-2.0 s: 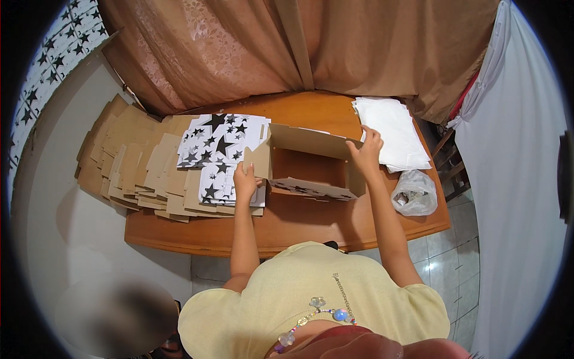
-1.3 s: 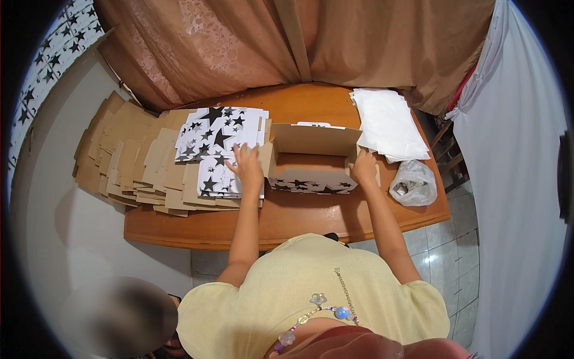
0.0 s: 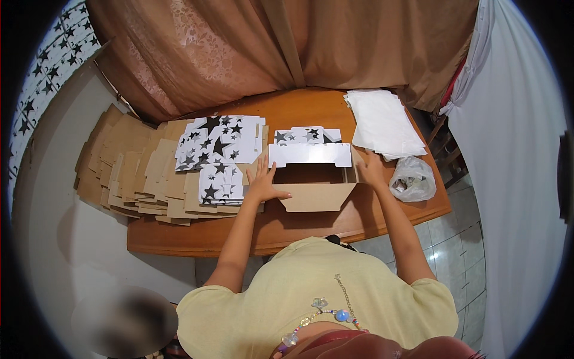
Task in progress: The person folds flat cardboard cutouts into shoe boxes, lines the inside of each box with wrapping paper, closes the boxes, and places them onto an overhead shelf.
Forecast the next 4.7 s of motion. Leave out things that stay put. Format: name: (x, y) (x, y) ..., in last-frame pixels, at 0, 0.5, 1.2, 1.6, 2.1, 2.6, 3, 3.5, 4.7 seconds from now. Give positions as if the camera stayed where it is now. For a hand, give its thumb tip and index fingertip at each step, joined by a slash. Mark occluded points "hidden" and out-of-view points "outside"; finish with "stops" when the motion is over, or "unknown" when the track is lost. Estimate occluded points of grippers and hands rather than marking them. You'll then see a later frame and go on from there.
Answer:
star-patterned shoe box: (310, 169) (312, 169) (304, 164) (305, 165) (305, 165) (308, 165) (306, 163) (305, 164) (301, 139)
left hand: (289, 200)/(272, 163) (312, 206)/(307, 166) (265, 168)/(236, 163) (312, 191)/(299, 176) (313, 206)/(302, 184) (295, 216)/(301, 189) (282, 166)/(262, 149) (283, 176)/(262, 166) (319, 177)/(317, 155)
right hand: (358, 163)/(364, 151) (344, 160)/(348, 152) (324, 164)/(341, 139) (322, 166)/(338, 141) (320, 165)/(338, 143) (332, 148)/(340, 142) (330, 150)/(335, 144) (324, 169)/(333, 149) (347, 147)/(347, 145)

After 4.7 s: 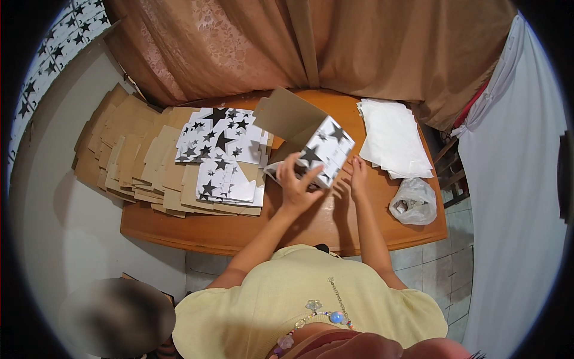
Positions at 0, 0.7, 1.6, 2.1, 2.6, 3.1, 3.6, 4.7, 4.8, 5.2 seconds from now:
star-patterned shoe box: (307, 148) (326, 173) (320, 184) (319, 174) (323, 169) (322, 168) (325, 168) stops
white wrapping paper sheet: (396, 137) (396, 137) (396, 137) (396, 137) (396, 137) (394, 137) (377, 115) (327, 155) stops
left hand: (321, 190)/(322, 168) (304, 193)/(307, 180) (313, 223)/(309, 191) (313, 216)/(309, 192) (345, 205)/(341, 190) (344, 206)/(340, 192) (348, 201)/(345, 180) (314, 207)/(309, 191) (315, 207)/(309, 191) (347, 198)/(336, 182)
right hand: (353, 159)/(353, 156) (365, 159)/(387, 155) (353, 200)/(369, 184) (350, 187)/(367, 170) (375, 168)/(379, 158) (372, 159)/(374, 158) (374, 140)/(375, 138) (321, 197)/(321, 194) (321, 194)/(322, 191) (329, 159)/(330, 146)

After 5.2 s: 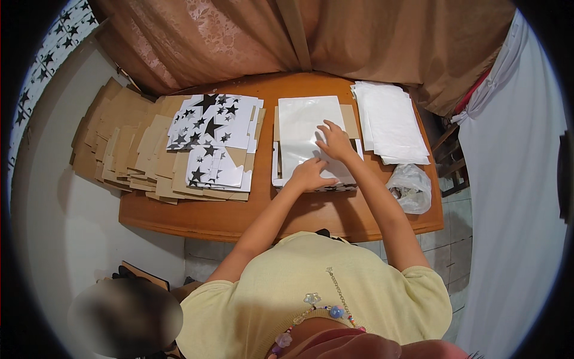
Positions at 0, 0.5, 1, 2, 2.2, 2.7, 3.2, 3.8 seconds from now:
star-patterned shoe box: (316, 154) (316, 154) (321, 161) (336, 174) stops
white wrapping paper sheet: (312, 140) (315, 144) (324, 152) (342, 165) (342, 165) (340, 168) (340, 166) (333, 174)
small white sachet: hidden hidden hidden (396, 192) (398, 187) (333, 183) stops
left hand: (334, 184)/(324, 167) (331, 193)/(320, 182) (318, 202)/(323, 191) (341, 219)/(344, 205) (343, 214)/(348, 201) (310, 159)/(311, 153) (325, 149)/(319, 130) (302, 160)/(310, 147)
right hand: (317, 143)/(319, 130) (329, 149)/(331, 133) (352, 171)/(360, 149) (391, 195)/(394, 191) (396, 187)/(398, 183) (356, 181)/(365, 167) (367, 163)/(380, 156) (370, 167)/(373, 160)

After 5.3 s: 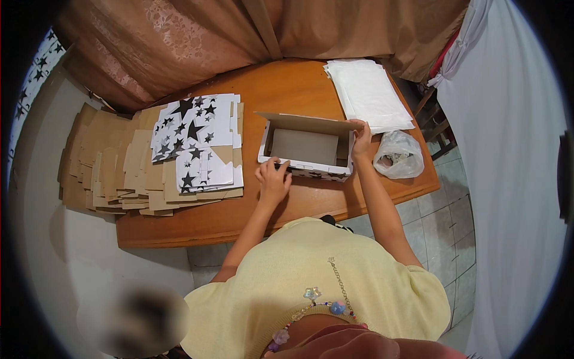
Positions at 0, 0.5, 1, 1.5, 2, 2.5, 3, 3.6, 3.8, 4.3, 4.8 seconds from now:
star-patterned shoe box: (307, 148) (304, 148) (307, 147) (307, 148) (307, 148) (307, 149) (303, 150) (282, 175) (282, 200) (246, 309) outside
left hand: (288, 176)/(288, 162) (292, 188)/(295, 174) (292, 186)/(298, 173) (290, 186)/(300, 175) (289, 183)/(294, 164) (288, 183)/(292, 164) (286, 179)/(290, 163) (278, 209)/(272, 202) (285, 235)/(271, 226) (279, 333)/(255, 327) outside
right hand: (368, 123)/(354, 120) (331, 166)/(340, 151) (326, 166)/(334, 153) (326, 174)/(332, 159) (310, 173)/(310, 171) (309, 169)/(310, 165) (327, 141)/(335, 127) (312, 194)/(305, 176) (326, 230)/(308, 198) (294, 310)/(268, 297) outside

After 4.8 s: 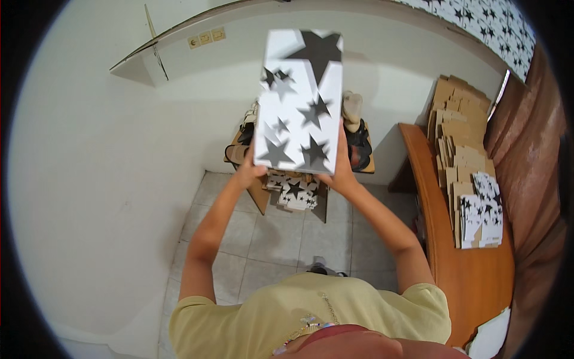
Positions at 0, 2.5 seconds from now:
left hand: (263, 169)/(262, 138) outside

